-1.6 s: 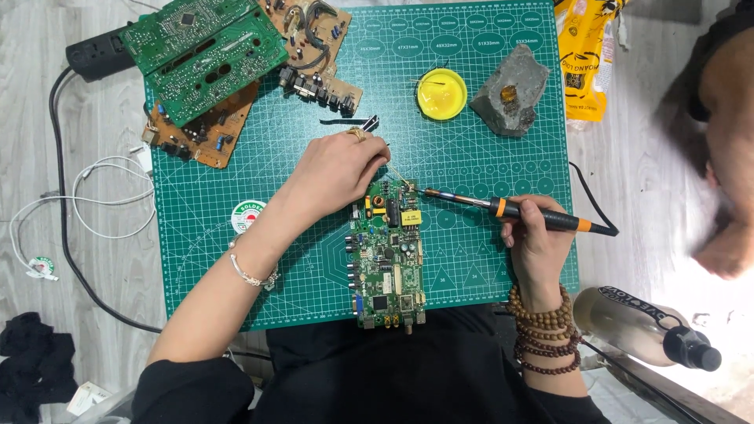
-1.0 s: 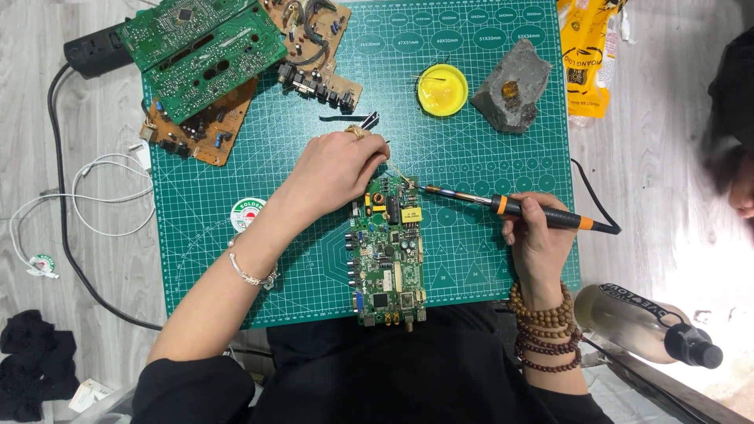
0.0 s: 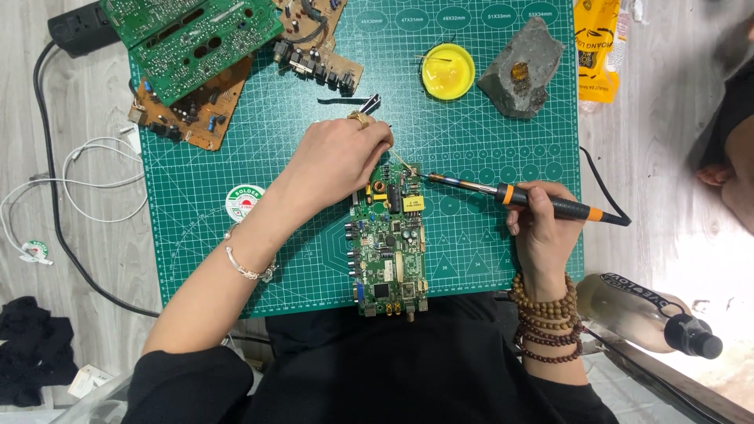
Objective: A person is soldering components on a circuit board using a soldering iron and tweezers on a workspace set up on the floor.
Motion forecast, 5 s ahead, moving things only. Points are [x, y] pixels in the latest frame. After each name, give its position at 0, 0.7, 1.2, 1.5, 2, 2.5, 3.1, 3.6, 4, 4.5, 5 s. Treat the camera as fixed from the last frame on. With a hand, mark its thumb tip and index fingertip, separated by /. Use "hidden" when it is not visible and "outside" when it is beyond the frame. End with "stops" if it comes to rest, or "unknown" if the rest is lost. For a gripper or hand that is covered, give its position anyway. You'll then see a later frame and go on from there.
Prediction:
black and orange soldering iron: [516, 196] [518, 194] [519, 184] stops
thin pale yellow stick: [398, 158] [396, 151] hidden hidden hidden [389, 141] stops
left hand: [379, 140]/[385, 140] [372, 139]/[374, 139] [416, 196]/[389, 142] [414, 200]/[391, 143] [409, 203]/[394, 148] [410, 204]/[396, 151] stops
right hand: [536, 186]/[523, 188] [537, 184]/[524, 186] [542, 175]/[525, 177] [539, 176]/[525, 174] [529, 181]/[517, 176] [532, 171]/[520, 177] stops

